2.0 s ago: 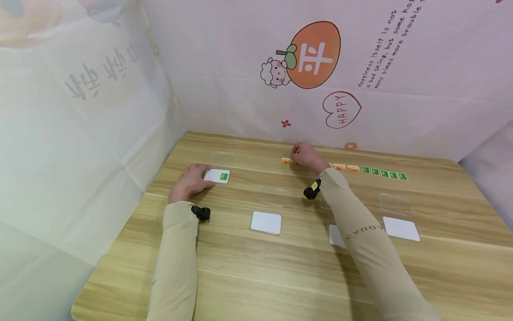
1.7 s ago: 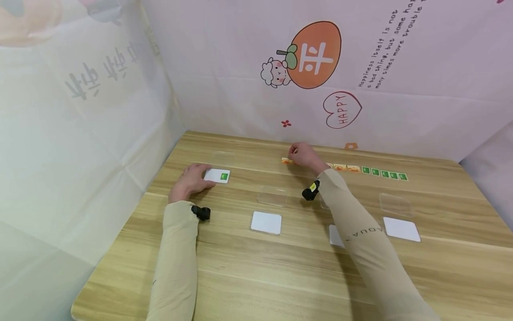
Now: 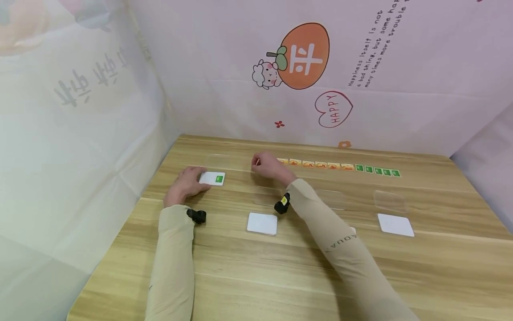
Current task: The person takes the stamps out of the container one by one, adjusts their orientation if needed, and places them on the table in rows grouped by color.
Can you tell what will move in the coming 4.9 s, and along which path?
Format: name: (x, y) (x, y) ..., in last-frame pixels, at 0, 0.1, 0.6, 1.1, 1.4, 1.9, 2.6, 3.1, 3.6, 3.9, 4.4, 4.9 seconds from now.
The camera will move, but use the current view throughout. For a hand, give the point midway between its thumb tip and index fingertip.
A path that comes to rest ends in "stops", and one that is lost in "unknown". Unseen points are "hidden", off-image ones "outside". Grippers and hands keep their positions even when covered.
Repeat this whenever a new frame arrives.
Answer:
right hand: (258, 168) (256, 168) (247, 170) (238, 171) (234, 173) (227, 176) (225, 178) (226, 178) (226, 177) (226, 177) (228, 175) (231, 174)

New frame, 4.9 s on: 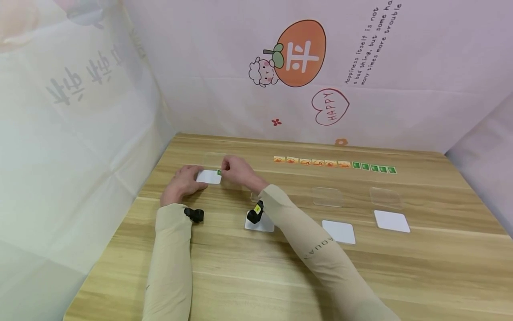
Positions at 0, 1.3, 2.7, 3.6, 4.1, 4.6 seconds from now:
green postage stamp: (220, 173) (242, 174) (272, 171) (294, 167) (302, 165) (312, 166)
right hand: (229, 172) (251, 174) (280, 170) (302, 166) (311, 164) (320, 164)

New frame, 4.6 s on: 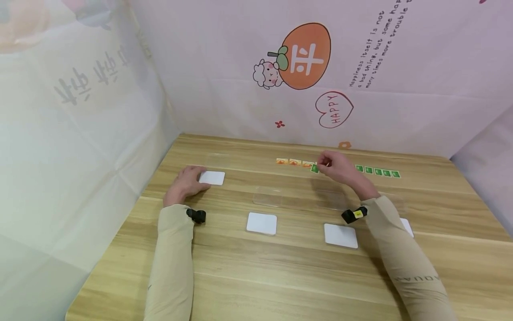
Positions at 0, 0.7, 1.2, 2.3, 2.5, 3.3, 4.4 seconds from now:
green postage stamp: (315, 169) (330, 170) (340, 172) (359, 170) (364, 169) (377, 169) (392, 169)
right hand: (323, 166) (339, 167) (348, 169) (367, 168) (371, 167) (384, 165) (400, 165)

